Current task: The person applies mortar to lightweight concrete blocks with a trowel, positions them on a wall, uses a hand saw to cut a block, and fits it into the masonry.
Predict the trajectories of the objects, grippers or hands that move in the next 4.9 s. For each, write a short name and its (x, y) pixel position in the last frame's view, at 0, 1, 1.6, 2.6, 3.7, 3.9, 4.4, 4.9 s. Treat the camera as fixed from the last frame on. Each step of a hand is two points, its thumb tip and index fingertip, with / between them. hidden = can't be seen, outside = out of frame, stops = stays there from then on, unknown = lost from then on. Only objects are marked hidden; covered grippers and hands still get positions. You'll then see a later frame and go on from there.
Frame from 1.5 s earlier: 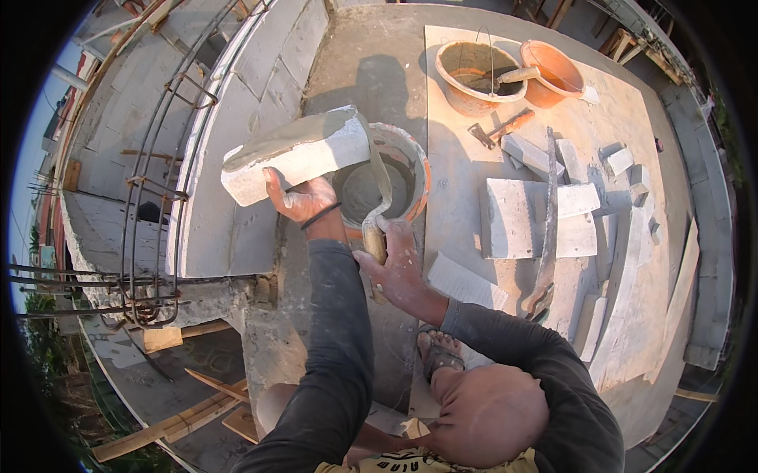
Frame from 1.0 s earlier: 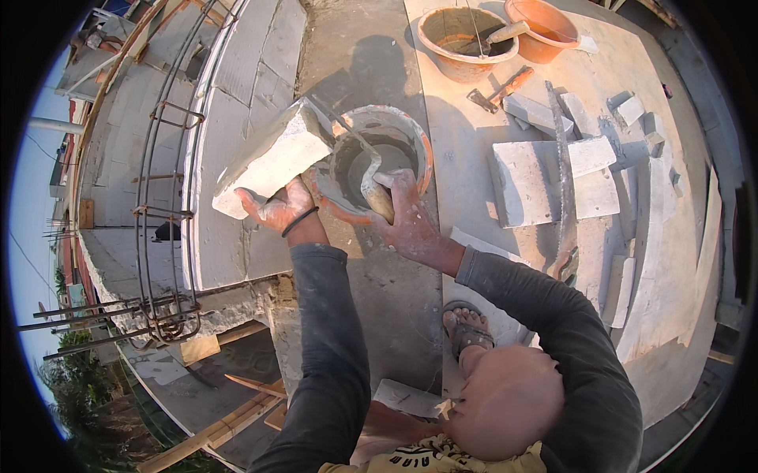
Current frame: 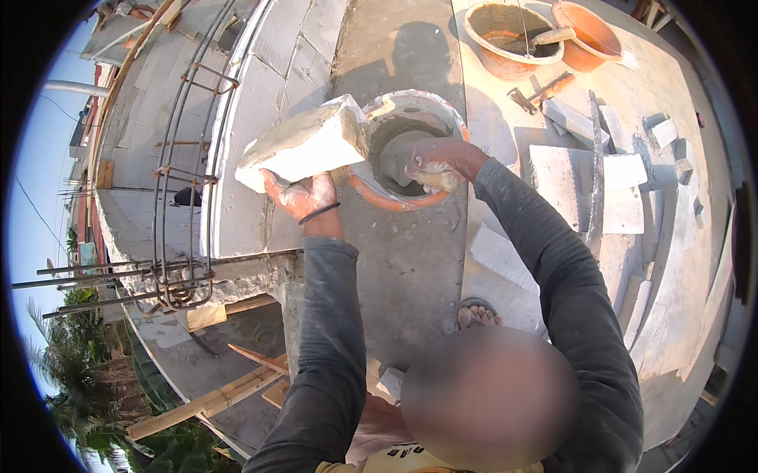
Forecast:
white concrete block smeared with mortar: (303, 144) (301, 141) (320, 159) (368, 101) (313, 231) (271, 275) (274, 265) (273, 266)
wooden-handled trowel: (424, 173) (443, 174) (417, 163) hidden (422, 166) stops
left hand: (258, 173)/(272, 148) (262, 169)/(274, 147) (306, 164)/(300, 157) (398, 158)/(351, 142) (277, 344)/(259, 334) (286, 350)/(271, 343) (292, 349)/(279, 342) (291, 349)/(279, 343)
right hand: (415, 171)/(412, 171) (444, 223)/(449, 191) (425, 156)/(423, 130) (380, 157)/(406, 102) (314, 254)/(321, 192) (275, 295)/(281, 252) (280, 286)/(282, 248) (280, 289)/(284, 248)

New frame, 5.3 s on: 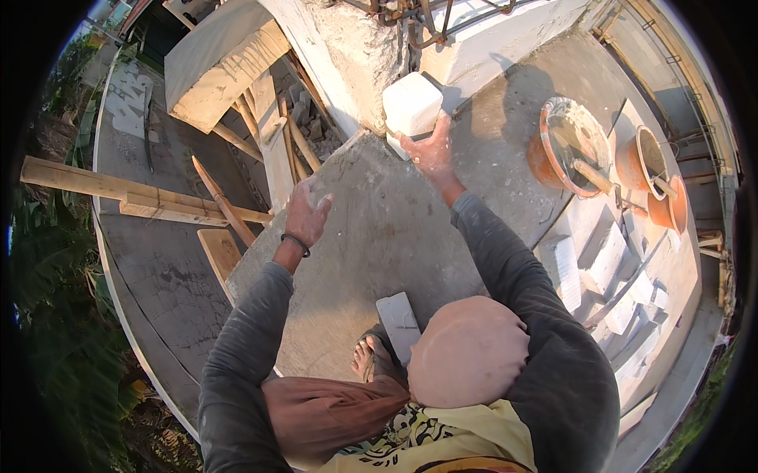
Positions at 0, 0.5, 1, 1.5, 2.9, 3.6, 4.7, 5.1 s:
white concrete block smeared with mortar: (411, 109) (406, 109) (410, 113) (414, 113) (447, 130) (573, 108) (587, 97) (610, 112)
wooden-handled trowel: (578, 166) (578, 166) (578, 166) (578, 166) (578, 166) (578, 166) (579, 157) (604, 168)
left hand: (329, 197)/(313, 180) (331, 197)/(317, 179) (313, 214)/(298, 195) (305, 220)/(296, 209) (303, 222)/(292, 202) (568, 139)/(514, 118) (599, 115)/(567, 68) (619, 127)/(603, 77)
right hand: (398, 135)/(437, 109) (396, 138)/(432, 110) (396, 137)/(431, 112) (401, 134)/(438, 111) (466, 139)/(469, 115) (600, 137)/(580, 111) (572, 163)/(569, 163) (587, 189)/(593, 181)

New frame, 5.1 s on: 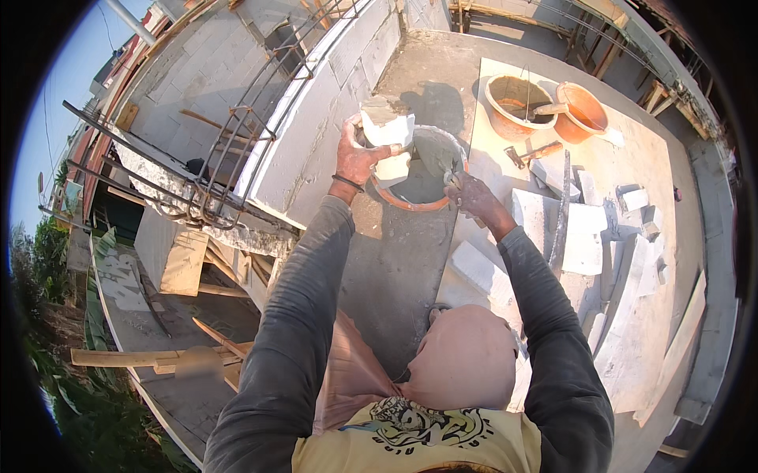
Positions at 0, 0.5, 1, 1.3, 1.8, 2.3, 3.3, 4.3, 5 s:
white concrete block smeared with mortar: (387, 140) (388, 129) (391, 147) (383, 141) (392, 139) (387, 139) (395, 150) (357, 200) (268, 281)
wooden-handled trowel: (448, 169) (456, 142) (431, 167) (436, 159) (448, 169) (445, 173) (458, 165) (437, 181) hidden
left hand: (399, 146)/(368, 115) (398, 149)/(374, 120) (394, 160)/(368, 130) (394, 154)/(362, 132) (402, 148)/(367, 127) (390, 147)/(356, 128) (411, 165)/(407, 126) (385, 203)/(344, 170) (278, 276)/(240, 249)
right hand: (449, 196)/(455, 183) (435, 187)/(448, 170) (423, 203)/(427, 195) (427, 211)/(435, 191) (435, 215)/(443, 194) (428, 213)/(434, 191) (454, 213)/(462, 184) (446, 189)/(445, 177) (436, 169)/(432, 153)

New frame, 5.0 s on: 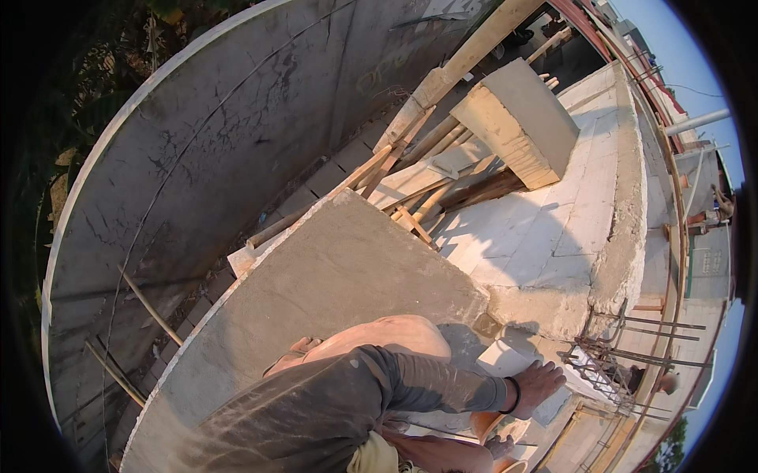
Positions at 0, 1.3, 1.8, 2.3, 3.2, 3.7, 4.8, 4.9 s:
white concrete block smeared with mortar: (525, 376) (509, 204) hidden hidden hidden hidden hidden hidden
clean white concrete block: outside outside outside outside outside outside (465, 422) (468, 411)
left hand: (531, 403)/(559, 374) (501, 210)/(502, 180) (486, 293)/(489, 273) (445, 418)/(457, 413) (411, 399)/(416, 391) (431, 429)/(435, 419) (486, 407)/(480, 391) (485, 398)/(474, 388)
right hand: (505, 433)/(515, 432) outside (361, 472)/(360, 472) (324, 434)/(316, 434) outside outside (453, 429)/(453, 411) (457, 420)/(455, 403)

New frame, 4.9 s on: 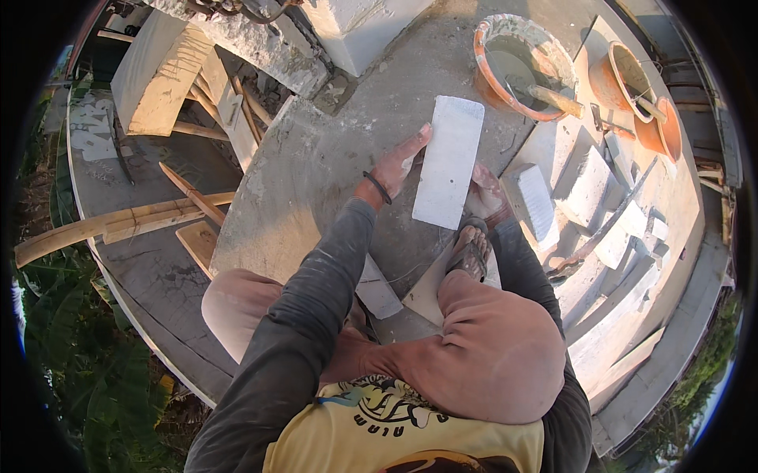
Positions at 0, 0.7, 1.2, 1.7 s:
clean white concrete block: (448, 162) (390, 163) (371, 81) (344, 60)
left hand: (427, 132)/(428, 131) (381, 150)/(377, 144) (326, 118)/(329, 111) (338, 155)/(345, 154)
right hand: (475, 170)/(454, 157) (421, 155)/(410, 151) (352, 119)/(380, 86) (328, 92)/(361, 61)

